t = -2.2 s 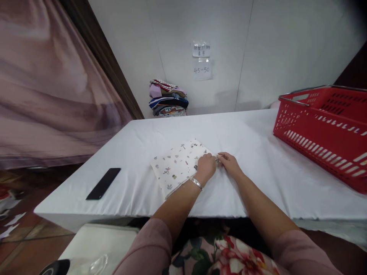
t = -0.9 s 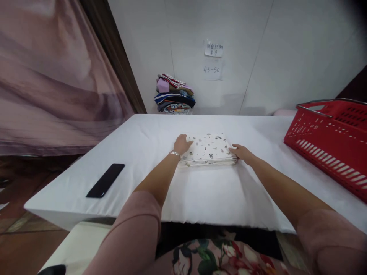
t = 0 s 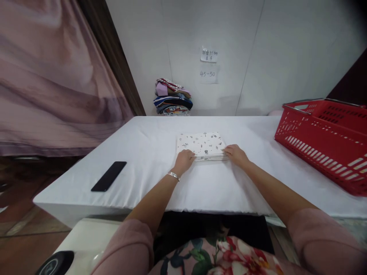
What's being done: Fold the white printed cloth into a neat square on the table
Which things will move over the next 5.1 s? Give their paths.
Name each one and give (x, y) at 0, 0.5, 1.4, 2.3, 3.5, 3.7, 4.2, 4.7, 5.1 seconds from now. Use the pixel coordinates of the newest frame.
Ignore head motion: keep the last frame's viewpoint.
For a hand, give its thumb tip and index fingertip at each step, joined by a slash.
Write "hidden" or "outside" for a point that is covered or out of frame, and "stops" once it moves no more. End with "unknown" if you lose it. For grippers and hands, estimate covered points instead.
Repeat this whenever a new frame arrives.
left hand: (195, 157)/(196, 157) (194, 156)/(196, 158) (193, 156)/(195, 159) (193, 156)/(193, 160) (185, 161)/(186, 162) (184, 163)/(186, 163) (179, 164)/(184, 163) (177, 164)/(180, 160) (176, 164)/(179, 160)
right hand: (226, 152)/(222, 152) (227, 153)/(223, 154) (227, 154)/(223, 156) (227, 155)/(223, 157) (228, 159)/(224, 156) stops

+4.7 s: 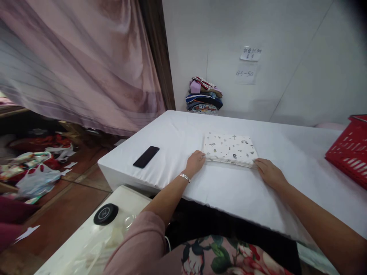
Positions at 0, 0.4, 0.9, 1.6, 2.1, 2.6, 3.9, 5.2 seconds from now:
white printed cloth: (230, 149) (229, 149) (229, 149) (227, 148) (227, 148) (226, 150) (221, 151) (223, 152)
left hand: (203, 159)/(206, 156) (202, 159)/(205, 156) (204, 154)/(204, 155) (209, 154)/(210, 157) (208, 151)/(203, 147) (204, 145)/(202, 136) (216, 153)/(216, 151) (216, 169)/(216, 168)
right hand: (258, 167)/(252, 163) (259, 169)/(252, 163) (259, 168)/(253, 163) (256, 156)/(253, 154) (250, 154)/(248, 152) (242, 162)/(249, 152) (244, 165)/(245, 158) (243, 173)/(239, 168)

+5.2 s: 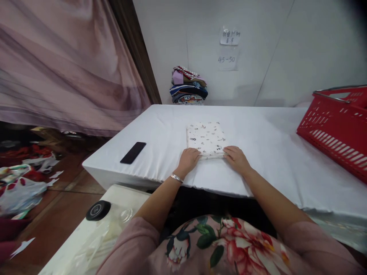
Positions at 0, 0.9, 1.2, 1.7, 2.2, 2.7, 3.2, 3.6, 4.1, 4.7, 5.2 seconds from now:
left hand: (200, 156)/(201, 155) (202, 155)/(207, 155) (203, 155)/(209, 154) (208, 155)/(209, 155) (207, 155)/(208, 155) (206, 156)/(208, 157) (207, 157)/(208, 154) (207, 155)/(206, 155) (204, 156)/(205, 153) (198, 157)/(201, 151) (195, 157)/(200, 153)

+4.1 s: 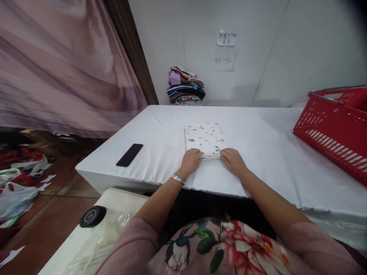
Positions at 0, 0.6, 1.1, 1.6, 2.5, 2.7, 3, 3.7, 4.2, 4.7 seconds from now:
left hand: (202, 158)/(204, 154) (197, 159)/(200, 152) (193, 158)/(198, 155) (198, 161)/(202, 152) (198, 158)/(206, 154) (197, 158)/(205, 154) (192, 159)/(199, 153) (189, 162)/(198, 154) (196, 161)/(201, 152) (204, 158)/(208, 153)
right hand: (222, 156)/(218, 154) (222, 157)/(218, 155) (222, 157)/(218, 155) (217, 158)/(214, 154) (214, 156)/(209, 154) (215, 156)/(209, 154) (215, 156)/(208, 154) (221, 156)/(216, 154) (222, 157)/(217, 154) (216, 158)/(211, 153)

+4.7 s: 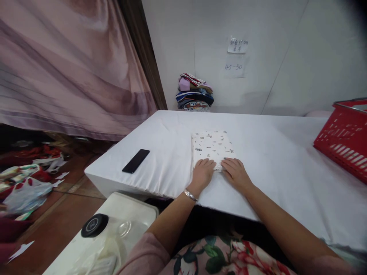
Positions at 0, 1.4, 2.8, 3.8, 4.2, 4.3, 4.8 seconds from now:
left hand: (213, 169)/(217, 165) (201, 166)/(196, 170) (201, 162)/(202, 153) (207, 160)/(202, 152) (208, 150)/(200, 143) (208, 152)/(200, 145) (209, 144)/(202, 138)
right hand: (225, 170)/(220, 164) (225, 171)/(219, 166) (228, 171)/(222, 166) (217, 153)/(218, 147) (217, 154)/(218, 147) unknown

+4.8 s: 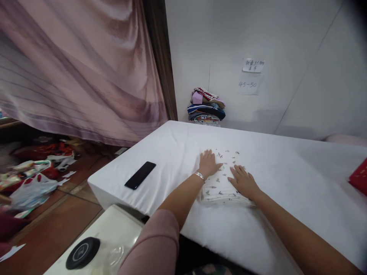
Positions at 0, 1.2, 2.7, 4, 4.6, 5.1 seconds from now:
left hand: (221, 164)/(213, 155) (217, 163)/(207, 154) (203, 200)/(202, 200) (201, 195)/(202, 198) (199, 198)/(202, 202) (203, 190)/(203, 188)
right hand: (230, 178)/(230, 169) (220, 160)/(223, 154) (210, 199)/(206, 197) (210, 195)/(207, 194) (207, 199)/(203, 196) (216, 204)/(210, 198)

